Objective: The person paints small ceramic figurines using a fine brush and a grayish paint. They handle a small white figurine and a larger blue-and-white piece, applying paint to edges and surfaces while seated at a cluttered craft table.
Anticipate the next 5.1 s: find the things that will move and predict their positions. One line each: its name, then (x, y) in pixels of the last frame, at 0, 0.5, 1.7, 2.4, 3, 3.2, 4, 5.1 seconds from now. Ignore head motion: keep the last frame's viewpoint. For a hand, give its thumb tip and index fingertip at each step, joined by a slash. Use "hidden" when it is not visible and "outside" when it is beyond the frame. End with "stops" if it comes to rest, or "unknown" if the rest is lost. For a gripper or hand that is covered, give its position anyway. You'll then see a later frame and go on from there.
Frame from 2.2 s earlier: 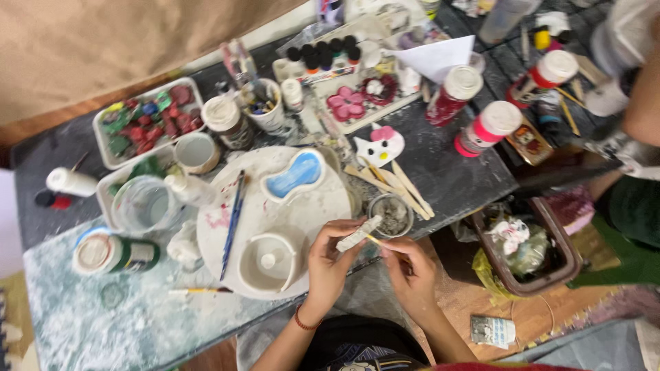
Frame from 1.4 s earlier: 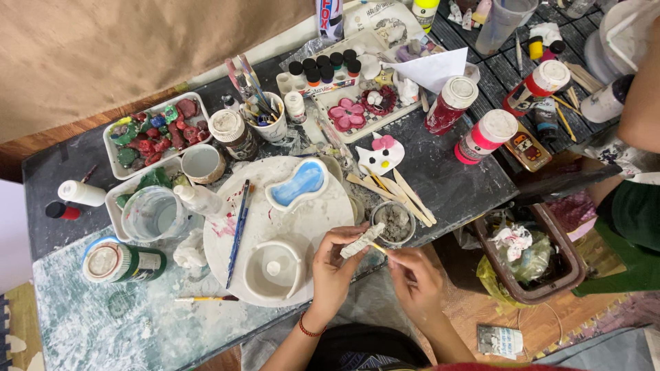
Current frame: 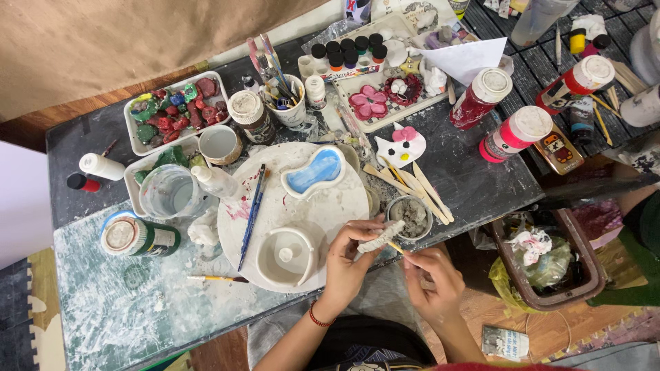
small white clay figurine: (381, 237) (380, 237) (377, 236) (377, 236) (374, 238) (373, 241) (328, 278) (296, 293)
thin yellow paintbrush: (401, 250) (402, 252) (395, 251) (393, 251) (404, 254) (401, 254) (372, 280) (338, 291)
left hand: (380, 247)/(373, 239) (381, 246)/(372, 237) (378, 246)/(369, 237) (378, 247)/(368, 237) (377, 248)/(366, 240) (376, 250)/(365, 240) (335, 281)/(315, 279) (307, 291)/(283, 297)
right hand: (408, 261)/(411, 256) (406, 259)/(410, 255) (400, 263)/(402, 256) (396, 258)/(399, 255) (404, 258)/(407, 254) (404, 258)/(405, 254) (370, 282)/(374, 275) (341, 294)/(341, 293)

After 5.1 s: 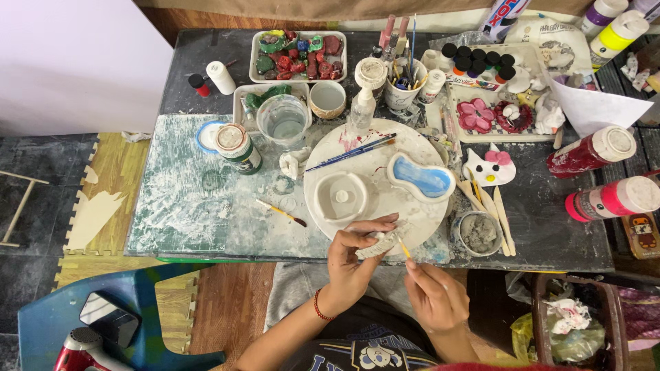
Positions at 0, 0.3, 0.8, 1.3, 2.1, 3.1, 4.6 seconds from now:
small white clay figurine: (379, 244) (379, 243) (386, 243) (396, 245) (445, 226) (442, 225) (372, 241)
thin yellow paintbrush: (411, 260) (424, 271) (422, 270) (428, 272) (502, 267) (499, 249) (415, 273)
left hand: (388, 247)/(369, 243) (386, 245)/(369, 241) (393, 249)/(375, 241) (402, 249)/(386, 241) (444, 234)/(437, 221) (440, 234)/(432, 220) (384, 242)/(376, 233)
right hand: (410, 264)/(417, 261) (416, 265)/(427, 262) (414, 266)/(425, 261) (422, 268)/(432, 266) (497, 266)/(503, 261) (506, 249)/(496, 247) (411, 273)/(422, 269)

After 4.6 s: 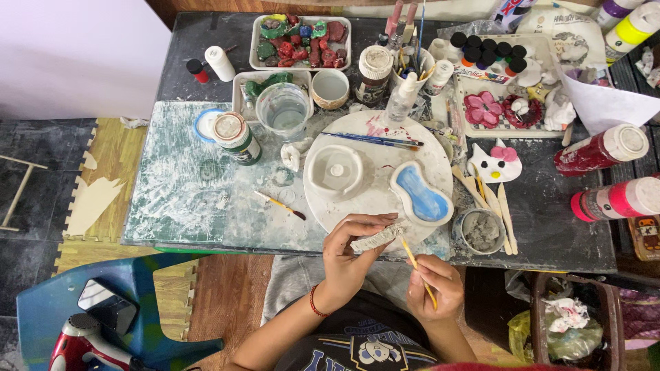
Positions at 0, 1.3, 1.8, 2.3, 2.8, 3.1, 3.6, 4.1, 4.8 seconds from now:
small white clay figurine: (376, 239) (369, 236) (371, 239) (374, 239) (376, 240) (377, 242) (380, 244) (383, 245) (386, 250)
thin yellow paintbrush: (419, 272) (416, 267) (417, 268) (421, 270) (424, 269) (443, 272) (433, 259) (434, 263) (434, 271)
left hand: (389, 240)/(381, 231) (379, 239)/(371, 230) (382, 241)/(376, 232) (385, 241)/(379, 232) (385, 242)/(378, 233) (387, 246)/(380, 237) (388, 252)/(378, 240) (393, 257)/(384, 240) (395, 256)/(386, 245)
right hand: (415, 271)/(426, 268) (410, 266)/(424, 263) (411, 274)/(428, 269) (415, 277)/(431, 270) (419, 271)/(433, 268) (440, 269)/(453, 269) (442, 260)/(447, 262) (435, 269)/(447, 263) (436, 275)/(445, 270)

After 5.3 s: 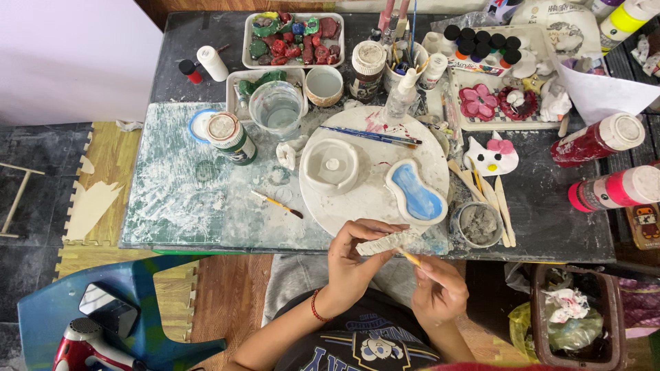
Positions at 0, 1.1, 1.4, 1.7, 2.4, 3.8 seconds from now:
small white clay figurine: (387, 242) (385, 240) (384, 236) (392, 236) (374, 227) hidden
thin yellow paintbrush: (418, 263) (407, 255) (417, 262) (413, 255) (473, 262) (481, 230)
left hand: (394, 252)/(379, 237) (392, 249)/(378, 234) (392, 245)/(377, 231) (395, 248)/(382, 230) (372, 238)/(370, 212) (415, 253)/(402, 173)
right hand: (421, 269)/(431, 264) (411, 262)/(414, 254) (421, 270)/(427, 262) (414, 263)/(423, 257) (473, 271)/(481, 266) (480, 244)/(475, 242)

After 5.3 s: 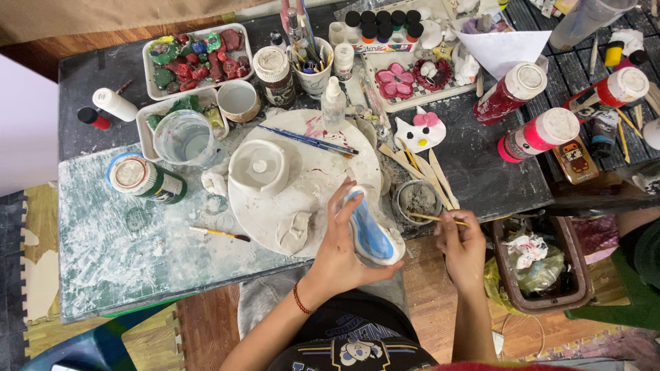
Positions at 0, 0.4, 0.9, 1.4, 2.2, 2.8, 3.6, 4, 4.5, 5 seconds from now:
thin yellow paintbrush: (437, 218) (466, 237) (443, 254) (437, 268) (433, 274) (446, 267) (448, 261) (442, 266) (442, 263) (439, 272)
blue-and-white wavy ceramic dish: (372, 227) (385, 253) (387, 272) (382, 279) (378, 285) stops
left hand: (399, 266)/(359, 194) (404, 309)/(370, 218) (398, 334)/(370, 240) (388, 340)/(368, 241) (384, 347)/(370, 248) (384, 349)/(370, 252) (386, 348)/(370, 254) (386, 346)/(368, 251) (385, 346)/(368, 253) (388, 341)/(368, 251)
right hand: (445, 217)/(442, 217) (477, 233)/(471, 241) (446, 254)/(456, 250) (443, 272)/(455, 267) (450, 279)/(454, 274) (459, 270)/(460, 261) (457, 262)/(458, 253) (450, 269)/(452, 261) (450, 264)/(450, 256) (444, 273)/(447, 264)

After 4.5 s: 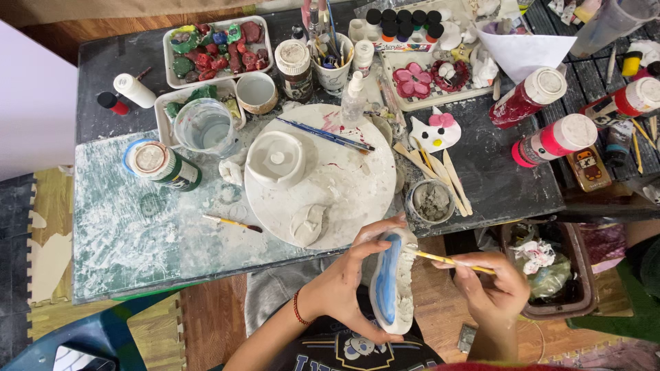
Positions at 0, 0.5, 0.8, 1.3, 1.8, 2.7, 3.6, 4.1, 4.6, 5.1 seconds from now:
thin yellow paintbrush: (453, 263) (450, 272) (446, 266) (443, 256) (452, 259) (445, 267) (437, 274) (464, 231) (445, 220) (441, 224)
blue-and-white wavy ceramic dish: (392, 279) (392, 278) (390, 279) (384, 284) (386, 283) (388, 278) (392, 273) (389, 250) stops
left hand: (395, 341)/(384, 247) (398, 336)/(385, 245) (398, 339)/(384, 248) (389, 346)/(374, 249) (393, 341)/(374, 250) (395, 337)/(377, 245) (398, 332)/(382, 240) (401, 303)/(380, 211) stops
right hand: (461, 264)/(461, 257) (455, 273)/(458, 264) (454, 268)/(456, 261) (454, 257)/(452, 252) (466, 261)/(462, 256) (453, 268)/(451, 261) (444, 280)/(445, 273) (468, 238)/(470, 230) (447, 226)/(453, 219) (450, 231)/(448, 221)

